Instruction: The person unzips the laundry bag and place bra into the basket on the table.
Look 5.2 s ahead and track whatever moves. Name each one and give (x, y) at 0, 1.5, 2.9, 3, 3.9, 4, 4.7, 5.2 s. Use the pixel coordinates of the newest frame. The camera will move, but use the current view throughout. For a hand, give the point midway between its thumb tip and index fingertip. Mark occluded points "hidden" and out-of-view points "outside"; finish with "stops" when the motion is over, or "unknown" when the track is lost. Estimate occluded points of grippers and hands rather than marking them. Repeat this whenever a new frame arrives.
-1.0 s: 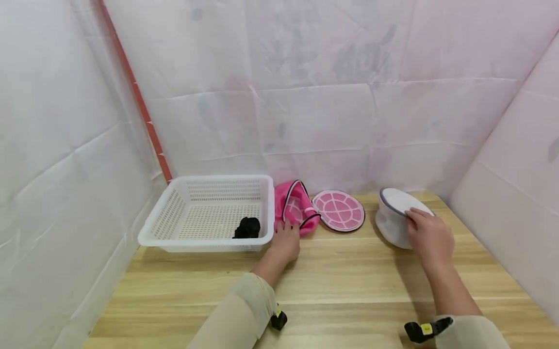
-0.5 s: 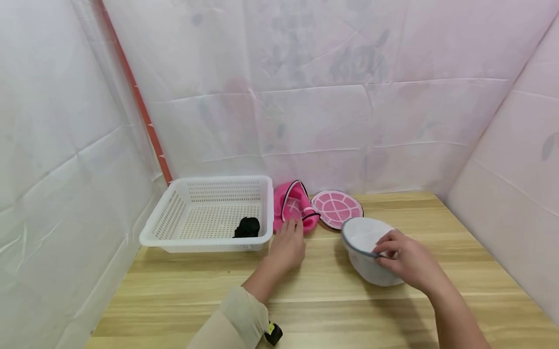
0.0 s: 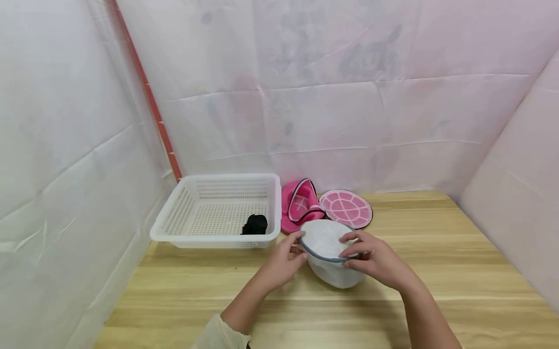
white mesh laundry bag with gray zipper: (331, 253) (322, 242) (326, 242) (326, 242) (320, 243) stops
left hand: (316, 245) (338, 255) (320, 249) (315, 244) (330, 247) (327, 245) (323, 239) (327, 237)
right hand: (352, 266) (360, 225) (364, 225) (365, 227) (345, 233) (344, 233) (346, 234) (339, 239)

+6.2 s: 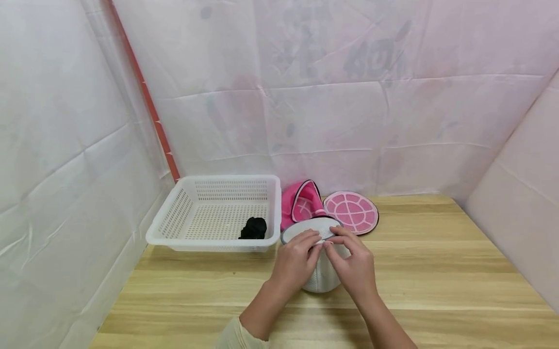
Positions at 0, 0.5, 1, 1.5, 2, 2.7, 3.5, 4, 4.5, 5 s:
right hand: (337, 246) (340, 245) (343, 243) (337, 241) (340, 238) (344, 239) (347, 237) (343, 240) (334, 243) (337, 243)

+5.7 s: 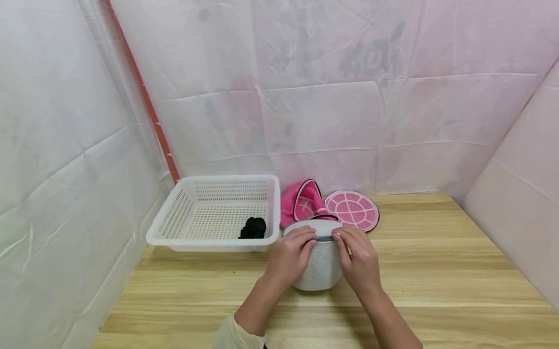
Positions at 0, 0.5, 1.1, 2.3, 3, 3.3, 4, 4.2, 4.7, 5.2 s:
left hand: (326, 240) (328, 241) (328, 239) (326, 240) (323, 238) (322, 237) (319, 234) (315, 232) (323, 237) (324, 240)
right hand: (344, 237) (339, 239) (335, 241) (336, 240) (339, 237) (340, 236) (341, 235) (336, 238) (331, 239) (329, 240)

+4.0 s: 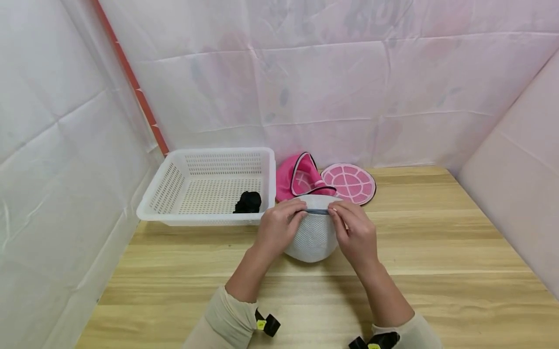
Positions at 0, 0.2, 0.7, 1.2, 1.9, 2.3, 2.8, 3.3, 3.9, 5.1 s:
left hand: (316, 211) (312, 209) (321, 214) (322, 217) (314, 211) (317, 213) (323, 216) (317, 212) (326, 217) (324, 215)
right hand: (339, 211) (334, 214) (329, 216) (327, 217) (339, 212) (334, 213) (330, 215) (333, 213) (327, 217) (328, 217)

